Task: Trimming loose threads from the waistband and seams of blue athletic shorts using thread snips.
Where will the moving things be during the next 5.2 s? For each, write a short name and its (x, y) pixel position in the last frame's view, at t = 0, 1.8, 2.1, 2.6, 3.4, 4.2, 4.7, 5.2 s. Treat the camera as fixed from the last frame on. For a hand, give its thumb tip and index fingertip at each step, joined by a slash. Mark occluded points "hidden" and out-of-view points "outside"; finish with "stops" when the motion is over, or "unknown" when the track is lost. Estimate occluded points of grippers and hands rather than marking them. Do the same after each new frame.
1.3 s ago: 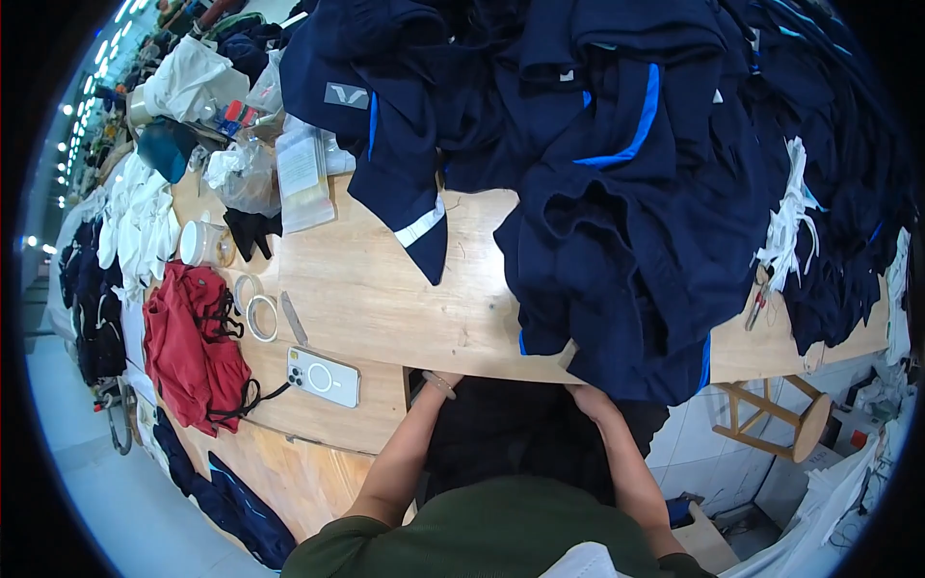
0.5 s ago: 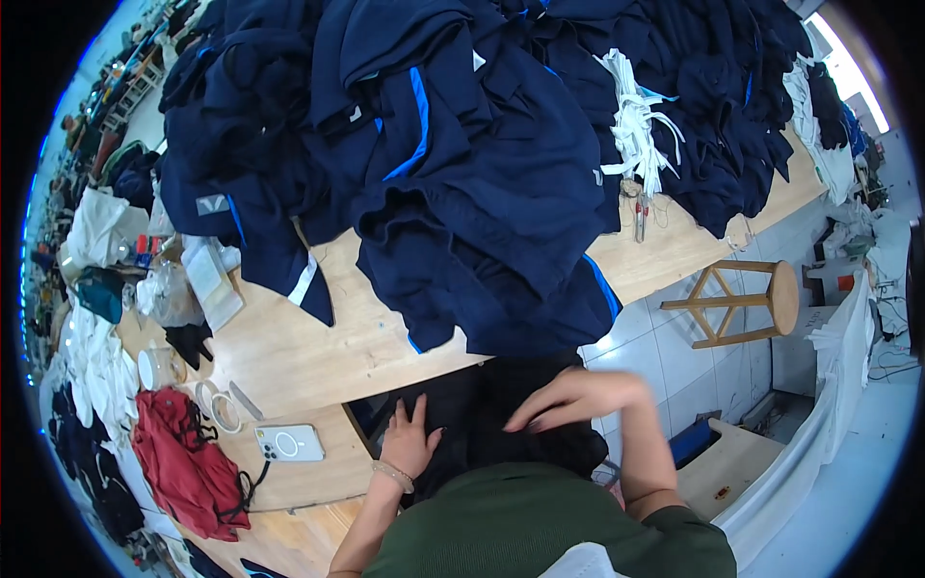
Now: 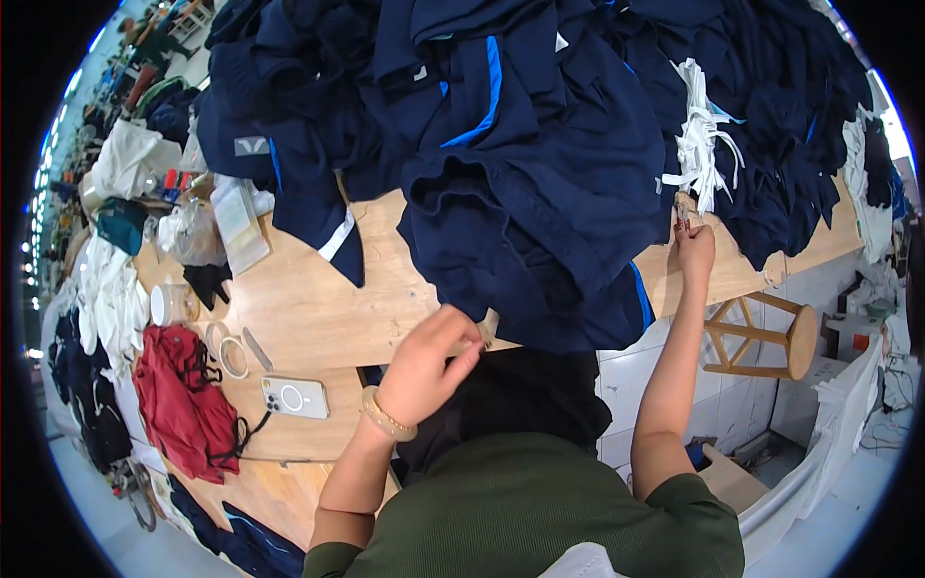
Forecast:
red-handled thread snips: (684, 224) (564, 196) (562, 242) (559, 239) (560, 226) (575, 217) (569, 214) (574, 222)
navy athletic shorts: (513, 253) (527, 268) (520, 274) (520, 275) (524, 270) stops
left hand: (475, 354)/(475, 347) (474, 237)/(488, 236) (483, 247)/(494, 242) (484, 248)/(497, 244) (502, 279)/(502, 238) (506, 250)/(506, 232) (432, 200)/(444, 196) (503, 253)/(497, 232)
right hand: (679, 228)/(690, 235) (543, 216)/(561, 204) (546, 244)/(567, 240) (544, 241)/(567, 237) (547, 231)/(560, 229) (537, 243)/(529, 236) (533, 235)/(532, 231) (538, 246)/(532, 235)

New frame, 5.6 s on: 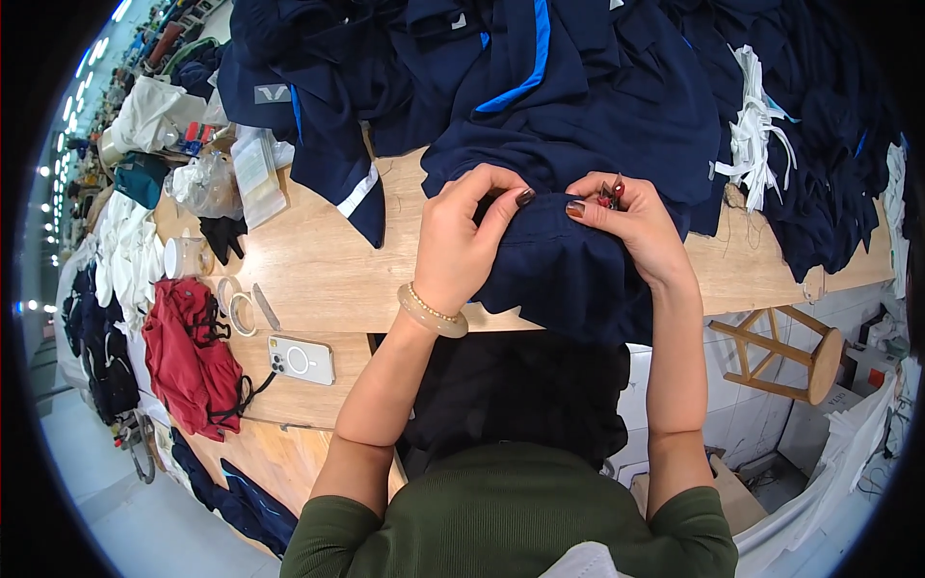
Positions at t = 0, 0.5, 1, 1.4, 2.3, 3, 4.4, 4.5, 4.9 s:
red-handled thread snips: (613, 192) (608, 183) (603, 183) (597, 193) (581, 197) (601, 195) (570, 177) stops
left hand: (518, 197)/(516, 190) (510, 211)/(514, 179) (497, 200)/(522, 192) (502, 208)/(517, 185) (491, 210)/(511, 187) (522, 182)/(527, 185) stops
right hand: (570, 213)/(567, 202) (568, 205)/(568, 200) (615, 194)/(595, 177) (594, 211)/(603, 176) (584, 209)/(577, 181) (602, 208)/(609, 190) (580, 192)/(578, 166) stops

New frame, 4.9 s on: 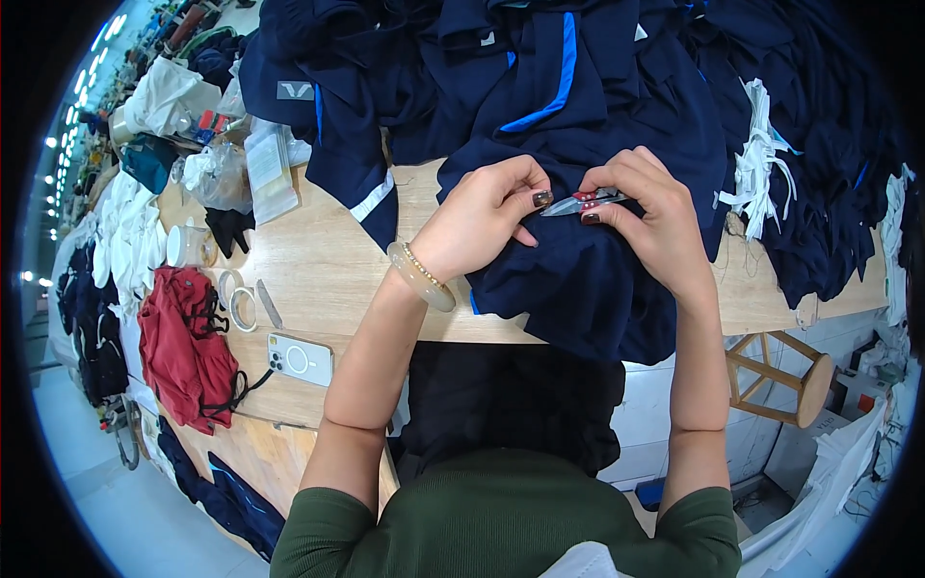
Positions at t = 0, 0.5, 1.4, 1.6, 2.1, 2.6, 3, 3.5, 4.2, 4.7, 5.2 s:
red-handled thread snips: (585, 201) (607, 210) (602, 209) (602, 208) (619, 183) (604, 216) (603, 215) (597, 216) (623, 197) (596, 198) (599, 204)
left hand: (541, 196)/(545, 203) (549, 245)/(536, 194) (544, 252)/(539, 195) (549, 250)/(541, 196) (545, 249)/(540, 197) (535, 226)/(537, 189) (534, 226)/(538, 191) (537, 225)/(538, 190) (538, 227)/(548, 208) (532, 202)/(522, 184) (542, 227)/(533, 187)
right hand: (593, 213)/(593, 189) (610, 225)/(614, 198) (606, 227)/(615, 197) (604, 226)/(612, 197) (613, 196)/(615, 169) (606, 234)/(618, 203) (606, 233)/(617, 203) (597, 234)/(610, 204) (621, 209)/(624, 185) (570, 196)/(573, 185) (576, 215)/(571, 188)

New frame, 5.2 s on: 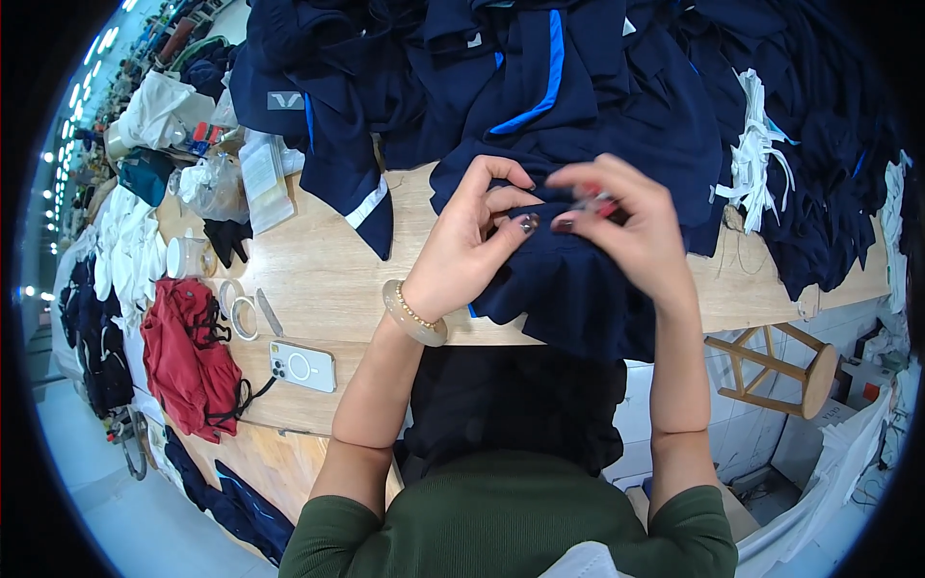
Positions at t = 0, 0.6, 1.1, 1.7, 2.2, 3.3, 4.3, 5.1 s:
red-handled thread snips: (593, 204) (582, 174) (613, 196) (582, 209) (584, 202) (585, 182) (598, 204) (593, 204)
left hand: (536, 228)/(526, 189) (526, 201)/(530, 187) (502, 177)/(510, 181) (504, 214)/(507, 177) (509, 216)/(509, 181) (535, 227)/(527, 191) (519, 184)/(527, 186) (524, 182)/(532, 184)
right hand: (570, 215)/(564, 188) (543, 183)/(543, 184) (580, 228)/(598, 186) (558, 226)/(564, 198) (572, 206)/(562, 187) (572, 194)/(572, 186) (595, 222)/(615, 205) (590, 220)/(608, 198)

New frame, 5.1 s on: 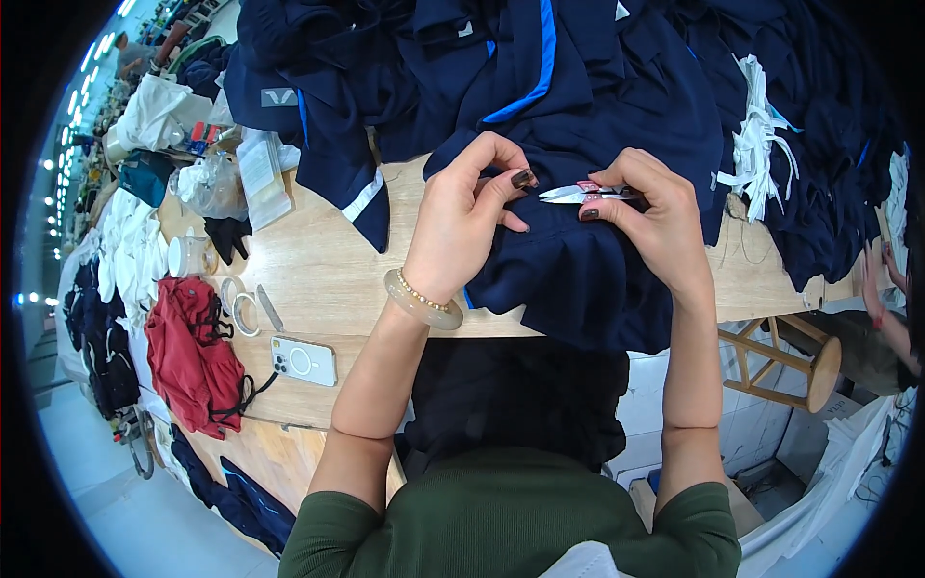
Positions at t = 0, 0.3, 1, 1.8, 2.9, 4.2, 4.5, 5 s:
red-handled thread snips: (588, 192) (581, 194) (605, 250) (642, 202) (624, 143) (669, 248) (639, 154) (636, 127)
left hand: (517, 171)/(525, 173) (518, 169)/(525, 175) (525, 217)/(514, 190) (527, 209)/(530, 190) (508, 177)/(514, 184) (430, 240)/(467, 184) (551, 195)/(551, 164) (524, 166)/(529, 163)
right hand: (585, 209)/(604, 186) (582, 209)/(596, 189) (603, 261)/(608, 248) (640, 204)/(626, 188) (622, 151)/(592, 165) (669, 232)/(669, 227) (608, 158)/(587, 137) (602, 132)/(582, 113)

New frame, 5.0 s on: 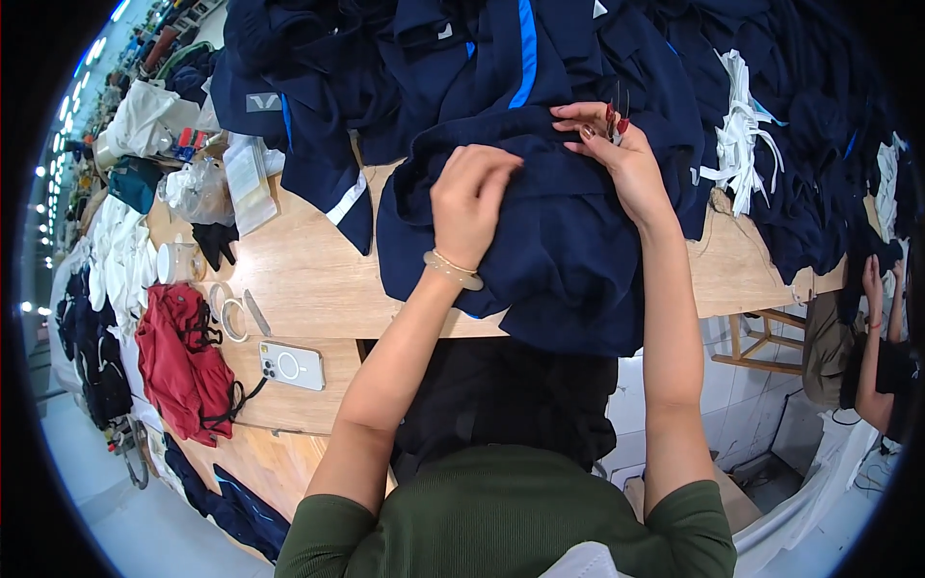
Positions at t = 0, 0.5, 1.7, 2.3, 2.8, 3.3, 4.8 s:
red-handled thread snips: (617, 123) hidden (619, 120) (614, 115) (663, 128) (590, 162) (571, 166)
left hand: (505, 165)/(511, 161) (526, 189)/(534, 164) (374, 125)/(361, 129) (531, 186)/(532, 173) (508, 153)/(515, 156) (512, 148)/(517, 150) (515, 152)/(511, 156)

